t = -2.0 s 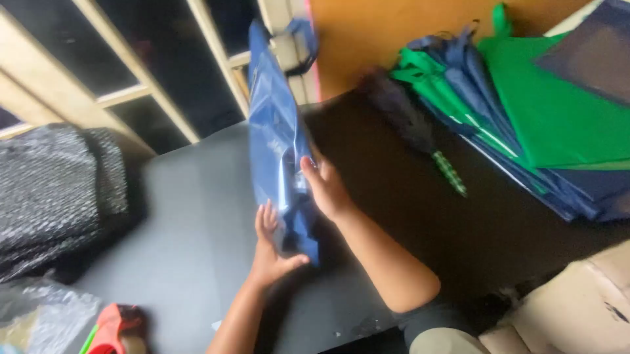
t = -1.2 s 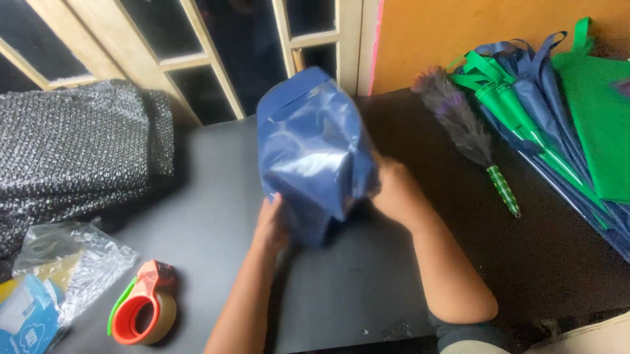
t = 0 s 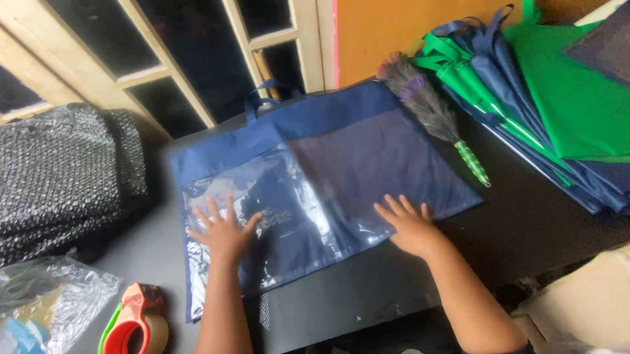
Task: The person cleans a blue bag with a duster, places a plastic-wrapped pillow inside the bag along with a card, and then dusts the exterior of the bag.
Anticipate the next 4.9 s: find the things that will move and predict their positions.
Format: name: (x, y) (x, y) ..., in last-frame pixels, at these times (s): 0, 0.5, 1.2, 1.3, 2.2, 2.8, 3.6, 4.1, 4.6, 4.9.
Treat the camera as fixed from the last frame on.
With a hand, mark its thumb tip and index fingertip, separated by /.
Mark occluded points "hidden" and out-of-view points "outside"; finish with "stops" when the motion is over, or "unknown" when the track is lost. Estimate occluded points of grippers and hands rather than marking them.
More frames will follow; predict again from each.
blue bag with clear plastic window: (310, 192) (297, 196) stops
feather duster with green handle: (433, 116) (433, 116) (433, 116) (433, 116) (273, 218) (287, 150) (316, 253) (322, 241) (320, 196) (356, 137)
left hand: (262, 213)/(230, 198) (258, 238)/(233, 209) (274, 258)/(253, 214) (269, 259)/(249, 218) (138, 245)/(157, 234) (137, 245)/(162, 224) (190, 227)/(187, 219) (224, 236)/(202, 219) stops
right hand: (396, 235)/(377, 207) (394, 296)/(398, 252) (497, 275)/(510, 231) (464, 207)/(485, 171) (345, 202)/(337, 194) (342, 183)/(337, 169) (395, 209)/(386, 205) (413, 203)/(401, 199) (416, 192)/(406, 187) (422, 165)/(419, 155)

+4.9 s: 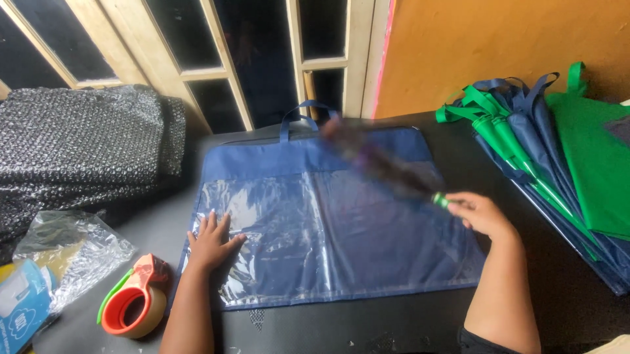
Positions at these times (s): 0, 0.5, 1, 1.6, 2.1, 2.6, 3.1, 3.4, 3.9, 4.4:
blue bag with clear plastic window: (320, 211) (320, 211) (320, 211) (320, 211) (320, 211) (323, 213) (335, 175) (326, 98) (327, 220) (322, 215)
feather duster with green handle: (389, 167) (400, 198) (404, 201) (409, 183) (395, 201) (487, 168) stops
left hand: (245, 233)/(228, 213) (244, 235)/(229, 212) (245, 236)/(228, 214) (244, 237)/(229, 215) (244, 237)/(229, 215) (232, 228)/(195, 213) (195, 196)/(192, 194) (190, 166)/(184, 172) (190, 235)/(195, 228) (197, 240)/(199, 230)
right hand: (450, 207)/(448, 197) (472, 228)/(467, 221) (480, 232)/(474, 222) (477, 224)/(473, 216) (470, 230)/(463, 215) (431, 203)/(459, 194) (472, 171)/(479, 167) (463, 166)/(474, 164) (463, 198)/(461, 183) (493, 217)/(521, 206)

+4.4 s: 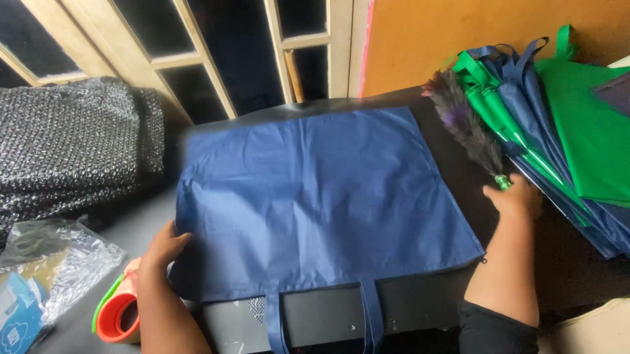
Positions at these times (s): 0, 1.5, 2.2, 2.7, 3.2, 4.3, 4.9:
feather duster with green handle: (474, 138) (272, 202) (359, 178) (344, 202) (342, 231) (376, 191) (385, 181)
left hand: (187, 238)/(188, 227) (178, 205)/(182, 193) (228, 216)/(211, 204) stops
right hand: (484, 190)/(511, 177) (345, 211)/(338, 203) (432, 193)/(426, 187) (422, 199)/(414, 195) (429, 215)/(420, 210) (455, 208)/(444, 197) (459, 208)/(450, 196)

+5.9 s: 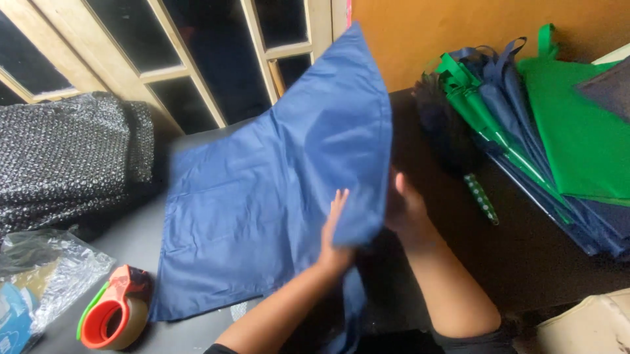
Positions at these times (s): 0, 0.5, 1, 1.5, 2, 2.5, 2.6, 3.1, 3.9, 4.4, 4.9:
blue bag with clear plastic window: (290, 187) (171, 124) (264, 171) (299, 189) (331, 292) stops
white plastic-wrapped pillow with logo: hidden hidden hidden hidden hidden outside outside outside outside outside (329, 201)
left hand: (366, 228)/(342, 190) (239, 207)/(218, 182) (226, 228)/(228, 246) (269, 247)/(253, 215) (286, 283)/(259, 250) (317, 276)/(313, 237) (365, 297)/(375, 257) outside outside outside (160, 137)/(142, 98)
right hand: (397, 180)/(371, 159) (365, 194)/(359, 180) (340, 231)/(332, 217) (346, 247)/(346, 232) (376, 271)/(372, 252) outside outside outside unknown

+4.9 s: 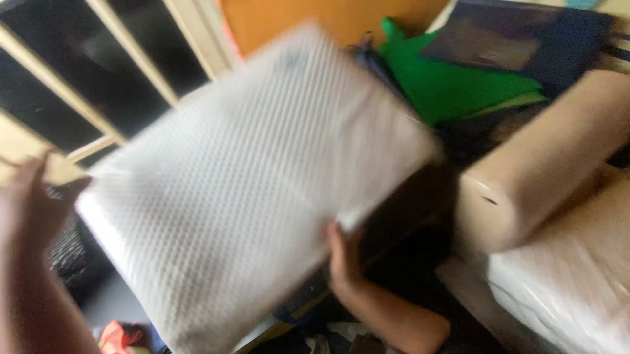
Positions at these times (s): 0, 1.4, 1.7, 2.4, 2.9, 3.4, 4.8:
feather duster with green handle: hidden (230, 238) (227, 151) (205, 164) (239, 139) (276, 127) hidden
white plastic-wrapped pillow with logo: (256, 187) (242, 201) stops
left hand: (100, 182)/(75, 157) (89, 256)/(111, 238) (62, 287)/(100, 246) (60, 290)/(97, 250) (61, 285)/(102, 249) (80, 270)/(102, 255) (168, 232)/(201, 231)
right hand: (340, 228)/(338, 225) (303, 174)/(289, 166) (276, 158)/(274, 150) (276, 163)/(270, 155) (291, 152)/(285, 140) (329, 133)/(323, 128) unknown

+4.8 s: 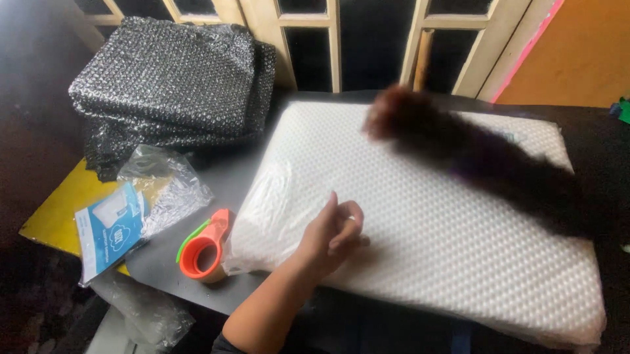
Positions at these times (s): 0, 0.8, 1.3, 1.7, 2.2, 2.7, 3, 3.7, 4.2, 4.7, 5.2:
feather duster with green handle: hidden (496, 201) (516, 200) (542, 200) (605, 200) stops
left hand: (328, 194)/(361, 224) (337, 192)/(369, 220) (347, 193)/(372, 224) (348, 204)/(373, 236) (353, 214)/(370, 240) (348, 211)/(373, 235) (350, 211)/(373, 237) (347, 208)/(371, 236) (344, 206)/(370, 238) (360, 218)/(367, 242) (366, 266)/(398, 305)

